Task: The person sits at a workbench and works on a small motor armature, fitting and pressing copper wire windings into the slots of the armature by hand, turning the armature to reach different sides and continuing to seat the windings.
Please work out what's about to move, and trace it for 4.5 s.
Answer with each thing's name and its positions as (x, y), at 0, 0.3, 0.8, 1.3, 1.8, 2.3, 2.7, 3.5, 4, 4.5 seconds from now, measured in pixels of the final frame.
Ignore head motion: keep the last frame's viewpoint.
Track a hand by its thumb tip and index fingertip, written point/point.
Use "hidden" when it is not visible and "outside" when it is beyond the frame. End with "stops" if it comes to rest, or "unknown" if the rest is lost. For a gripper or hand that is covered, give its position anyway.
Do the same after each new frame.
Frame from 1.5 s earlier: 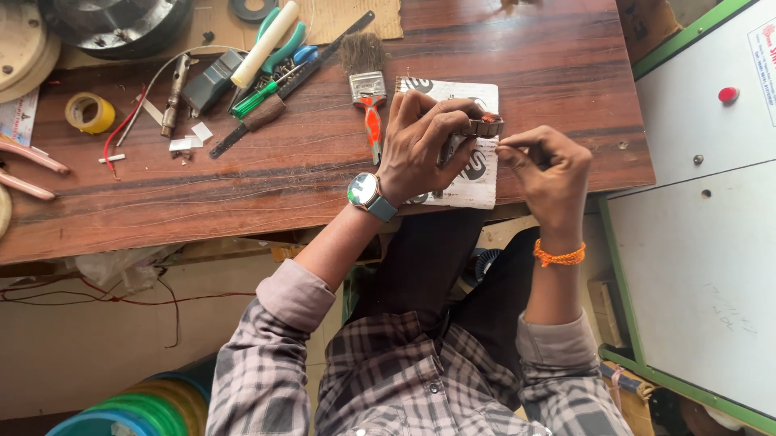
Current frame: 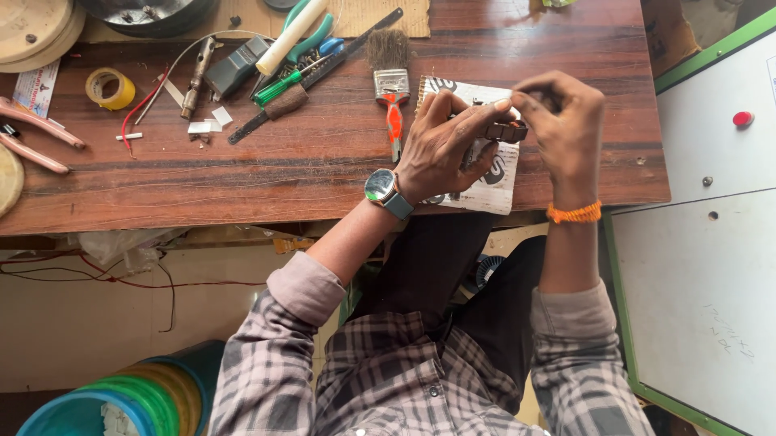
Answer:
left hand: (497, 147)/(506, 100) (504, 152)/(501, 112) (489, 144)/(492, 114) (489, 144)/(492, 134) (493, 141)/(490, 123) (504, 153)/(510, 107) (500, 148)/(503, 118) (503, 160)/(514, 142) (492, 141)/(502, 123) (499, 145)/(517, 116)
right hand: (517, 93)/(519, 92) (521, 141)/(527, 139) (485, 158)/(492, 159) (507, 190)/(514, 191) (517, 89)/(525, 94) (517, 88)/(520, 86) (523, 149)/(531, 145) (501, 201)/(506, 200) (528, 101)/(534, 106) (514, 74)/(519, 74)

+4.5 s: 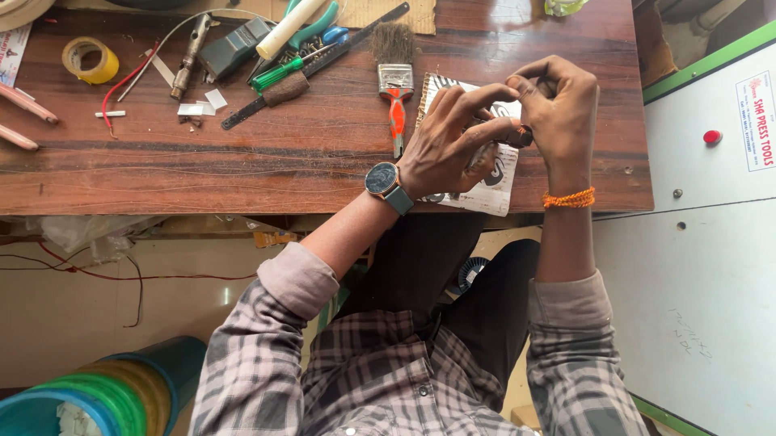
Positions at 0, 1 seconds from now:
left hand: (495, 148)/(518, 120) (502, 167)/(514, 140)
right hand: (513, 78)/(517, 80) (485, 181)/(490, 180)

